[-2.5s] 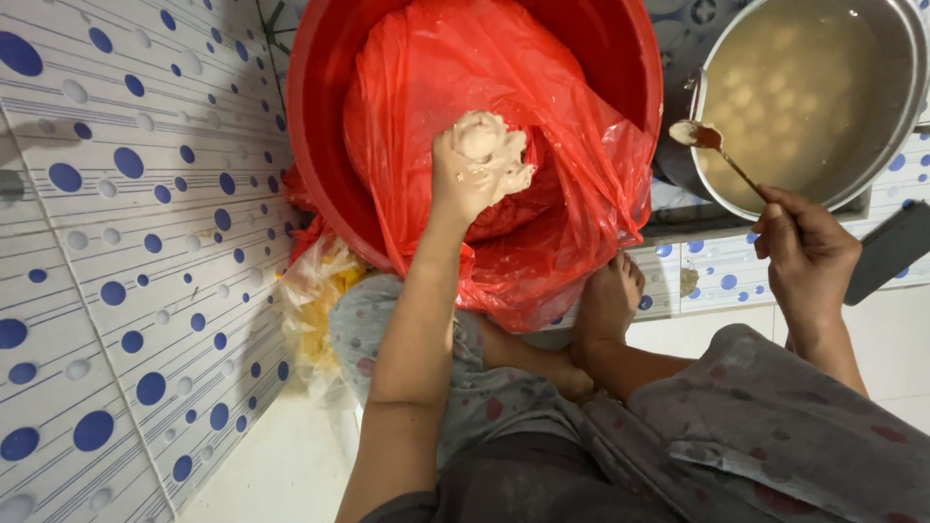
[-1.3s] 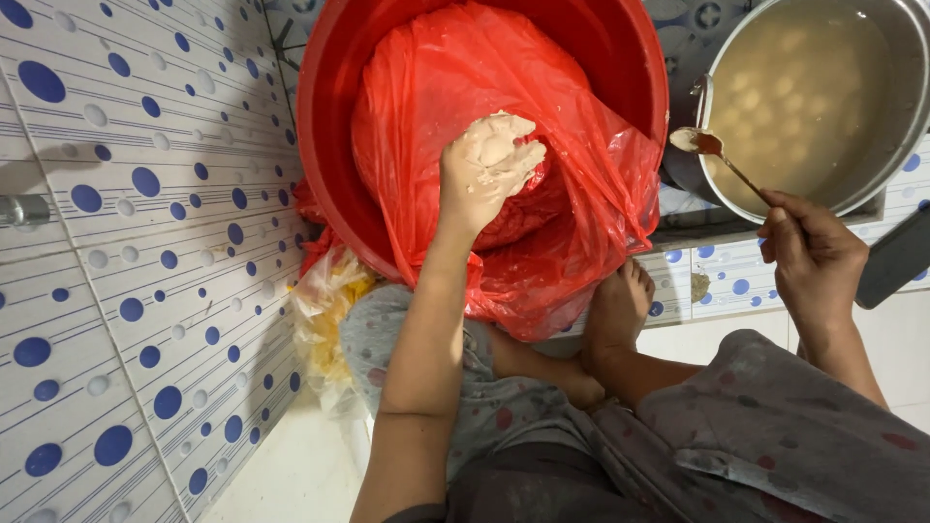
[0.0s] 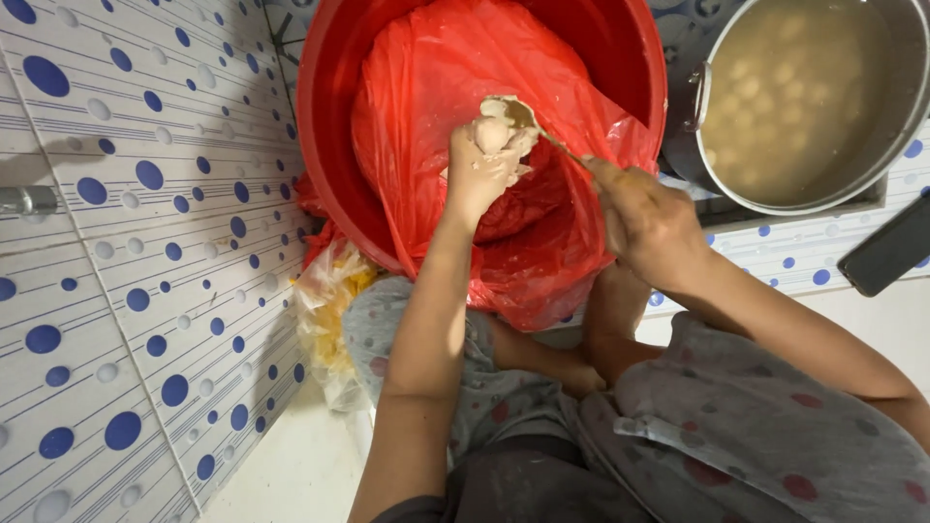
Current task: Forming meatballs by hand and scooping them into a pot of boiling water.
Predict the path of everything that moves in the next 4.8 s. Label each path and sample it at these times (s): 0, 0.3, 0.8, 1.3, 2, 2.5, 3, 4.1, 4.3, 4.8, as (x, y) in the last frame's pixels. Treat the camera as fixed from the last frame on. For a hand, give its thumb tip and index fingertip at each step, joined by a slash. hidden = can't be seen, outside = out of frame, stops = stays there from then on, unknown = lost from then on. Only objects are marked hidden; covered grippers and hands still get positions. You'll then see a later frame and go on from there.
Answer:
gold metal spoon: (542, 132) (554, 160) (804, 84) (886, 77) (793, 87) (820, 105) (816, 107) (812, 105) (800, 99) (734, 109)
handful of pale meat paste: (498, 148) (500, 147) (503, 152) (492, 152) (472, 153) (493, 153) (498, 156) (499, 155) (503, 150) (505, 148)
pale meatball: (493, 135) (521, 151) (784, 72) hidden hidden hidden hidden hidden hidden hidden
left hand: (516, 141)/(506, 151) (520, 146)/(518, 137) (512, 162)/(523, 147) (483, 173)/(478, 171) (482, 137)/(476, 108) (491, 123)/(507, 138) (534, 149)/(507, 139) (518, 161)/(512, 142) (535, 148)/(510, 136) (534, 138)/(519, 131)
right hand: (604, 186)/(589, 170) (620, 188)/(604, 183) (830, 141)/(820, 120) (894, 138)/(886, 124) (828, 147)/(821, 137) (852, 159)/(842, 148) (847, 163)/(837, 151) (842, 158)/(834, 147) (834, 157)/(828, 146) (779, 164)/(769, 151)

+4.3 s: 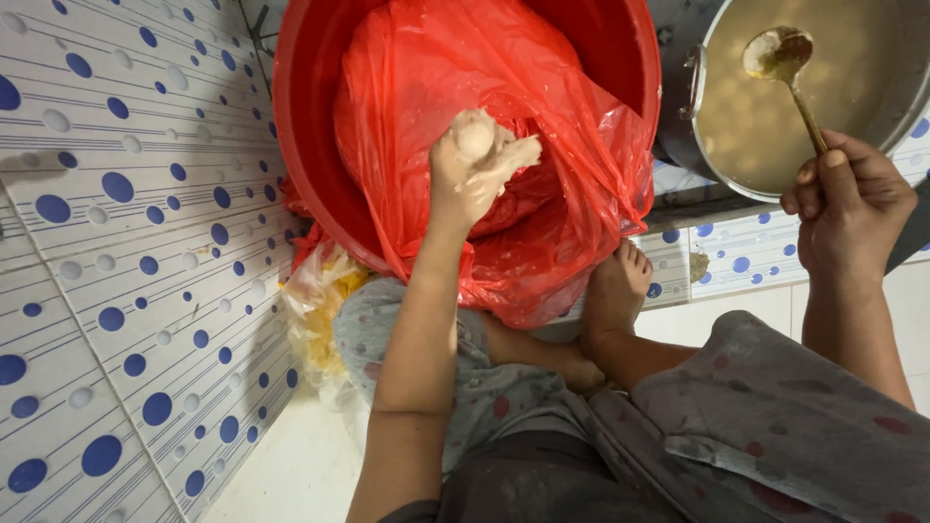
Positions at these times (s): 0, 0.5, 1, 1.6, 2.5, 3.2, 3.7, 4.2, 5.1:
gold metal spoon: (793, 87) (723, 101) (595, 112) (543, 133) (907, 38) (833, 49) (746, 97) (606, 186) (616, 183)
handful of pale meat paste: (484, 150) (486, 147) (487, 135) (498, 138) hidden (464, 152) (459, 148) (453, 157) (465, 139)
pale meatball: (474, 138) (481, 137) (484, 131) (500, 125) hidden hidden hidden hidden hidden
left hand: (517, 147)/(490, 135) (516, 135)/(501, 129) (533, 133)/(517, 112) (523, 123)/(511, 125) (466, 173)/(456, 160) (479, 143)/(478, 121) (453, 117)/(471, 133) (480, 138)/(470, 128) (502, 123)/(485, 104)
right hand: (829, 148)/(823, 136) (771, 158)/(761, 144) (661, 171)/(648, 146) (601, 183)/(585, 165) (907, 101)/(911, 80) (860, 113)/(849, 104) (750, 186)/(761, 199) (655, 235)/(634, 212) (661, 234)/(639, 213)

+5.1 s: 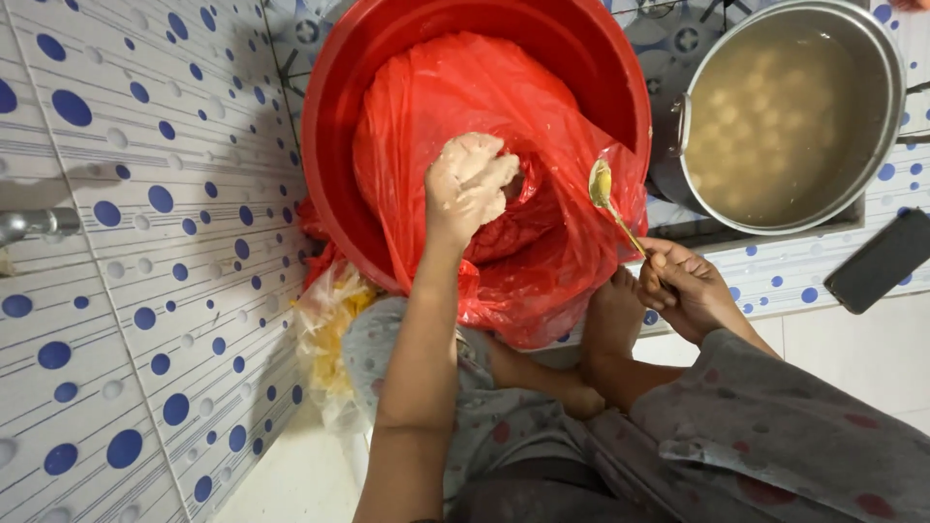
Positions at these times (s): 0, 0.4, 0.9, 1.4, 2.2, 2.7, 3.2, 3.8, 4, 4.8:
gold metal spoon: (615, 212) (608, 202) (547, 167) (547, 194) (794, 116) (563, 222) (598, 206) stops
handful of pale meat paste: (477, 170) (478, 176) (494, 186) (495, 187) (496, 189) (520, 189) (473, 184) (486, 197) (491, 194) (480, 190)
pale meatball: hidden hidden (488, 172) (518, 182) hidden hidden hidden hidden hidden hidden
left hand: (511, 157)/(495, 139) (478, 146)/(459, 183) (530, 178)/(508, 177) (511, 185)/(503, 174) (523, 170)/(477, 188) (566, 193)/(552, 175) (502, 160)/(488, 170) (514, 180)/(497, 195) (521, 189)/(490, 201) (511, 183)/(503, 165)
right hand: (657, 259)/(636, 241) (654, 253)/(635, 231) (605, 219)/(588, 199) (601, 227)/(588, 220) (795, 179)/(801, 165) (605, 236)/(592, 234) (647, 240)/(633, 230) stops

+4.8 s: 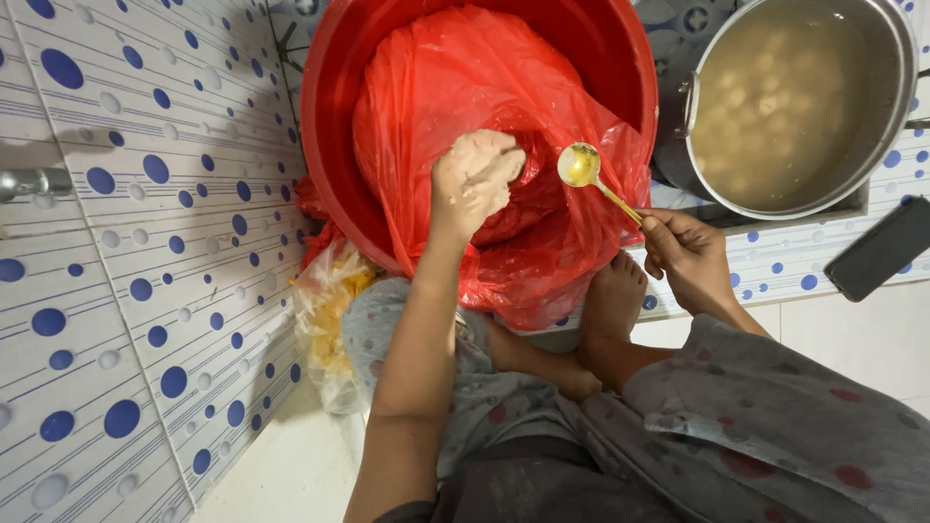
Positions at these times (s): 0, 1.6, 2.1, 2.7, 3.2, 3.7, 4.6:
gold metal spoon: (600, 185) (659, 147) (814, 67) (553, 217) (597, 193) (618, 191) (620, 186)
handful of pale meat paste: (484, 164) (497, 169) (491, 172) (510, 178) (467, 165) (476, 168) (493, 167)
pale meatball: hidden (624, 125) (760, 59) hidden hidden hidden hidden
left hand: (516, 157)/(508, 139) (484, 130)/(499, 150) (514, 164)/(497, 177) (533, 175)/(534, 156) (469, 142)/(476, 140) (525, 166)/(499, 160) (522, 158)/(506, 150)
right hand: (648, 222)/(636, 212) (697, 186)/(688, 208) (819, 117)/(813, 102) (594, 230)/(581, 230) (650, 228)/(632, 215) (663, 224)/(646, 214) (666, 221)/(651, 212)

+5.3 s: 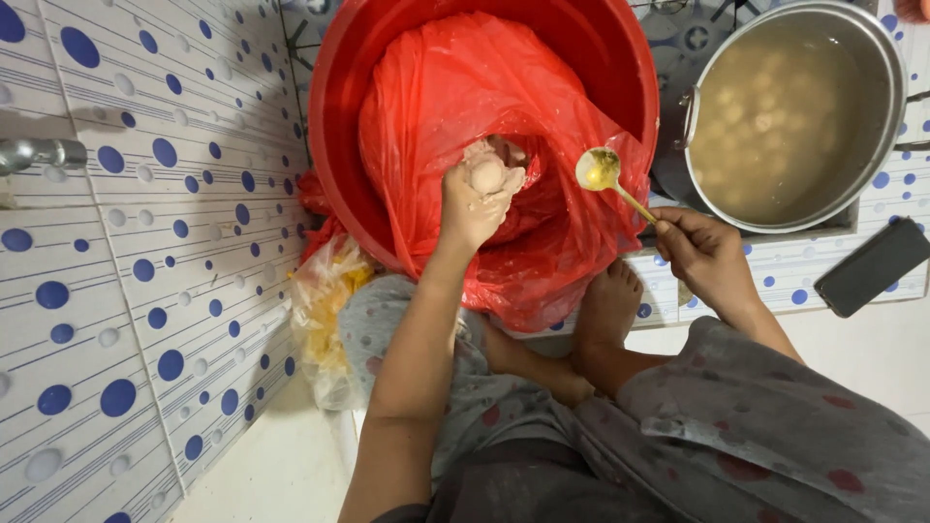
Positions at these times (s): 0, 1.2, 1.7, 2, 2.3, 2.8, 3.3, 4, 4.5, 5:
gold metal spoon: (618, 187) (556, 188) (739, 128) (655, 144) (550, 216) (520, 209) (588, 156) (627, 175) (622, 177) (604, 163)
handful of pale meat paste: (491, 176) (500, 181) (500, 175) (495, 173) (517, 178) (474, 171) (468, 166) (495, 176) stops
pale meatball: (488, 174) (526, 176) (718, 119) hidden hidden hidden hidden hidden hidden hidden
left hand: (535, 169)/(510, 167) (515, 183)/(511, 173) (513, 163)/(523, 166) (511, 159)/(518, 158) (547, 176)/(552, 166) (459, 143)/(480, 143) (469, 138)/(479, 140) (540, 168)/(522, 155) (554, 176)/(527, 165) (543, 184)/(515, 174)
right hand: (663, 224)/(648, 214) (604, 219)/(590, 209) (762, 175)/(754, 159) (702, 190)/(681, 200) (593, 230)/(581, 225) (590, 243)/(568, 226) (631, 212)/(621, 195) (659, 219)/(649, 202) (654, 219)/(646, 204) (642, 206)/(631, 191)

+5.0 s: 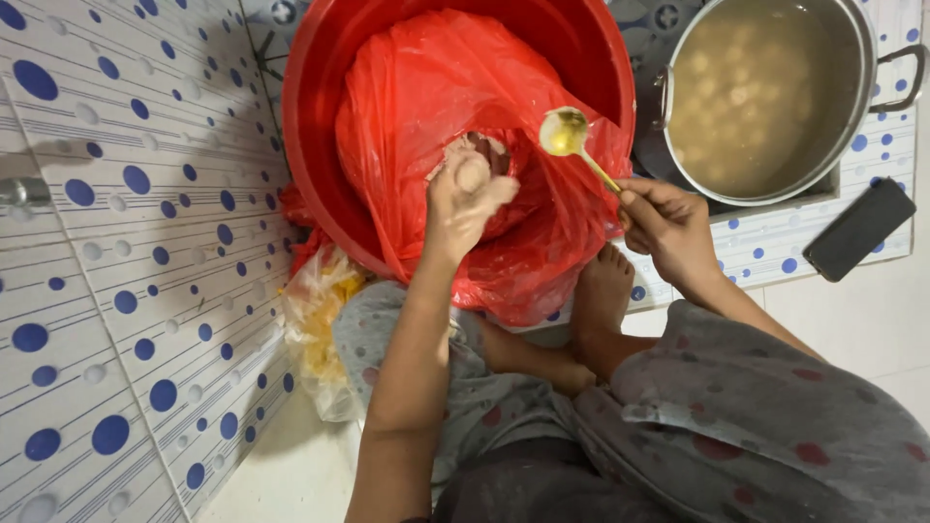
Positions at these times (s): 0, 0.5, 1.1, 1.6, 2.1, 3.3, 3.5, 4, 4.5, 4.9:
gold metal spoon: (584, 154) (515, 159) (571, 183) (717, 99) (544, 173) (599, 174) (609, 169) (538, 236) (567, 249) (571, 224)
red plastic bag: (478, 160) (478, 160) (478, 160) (478, 160) (478, 160) (478, 160) (488, 165) (499, 169) (487, 162) (491, 167)
pale meatball: (471, 173) (479, 175) (541, 169) hidden hidden hidden hidden hidden hidden hidden
left hand: (525, 180)/(496, 173) (524, 168)/(504, 169) (506, 190)/(500, 179) (492, 179)/(480, 190) (494, 160)/(485, 152) (484, 193)/(475, 183) (498, 195)/(487, 188) (510, 280)/(500, 261) (476, 216)/(473, 204) (439, 263)/(437, 252)
right hand: (625, 194)/(613, 181) (580, 206)/(562, 190) (623, 209)/(610, 209) (736, 141)/(736, 127) (589, 211)/(573, 194) (651, 210)/(635, 196) (654, 209)/(641, 194) (589, 244)/(565, 240) (614, 264)/(598, 259) (626, 248)/(605, 237)

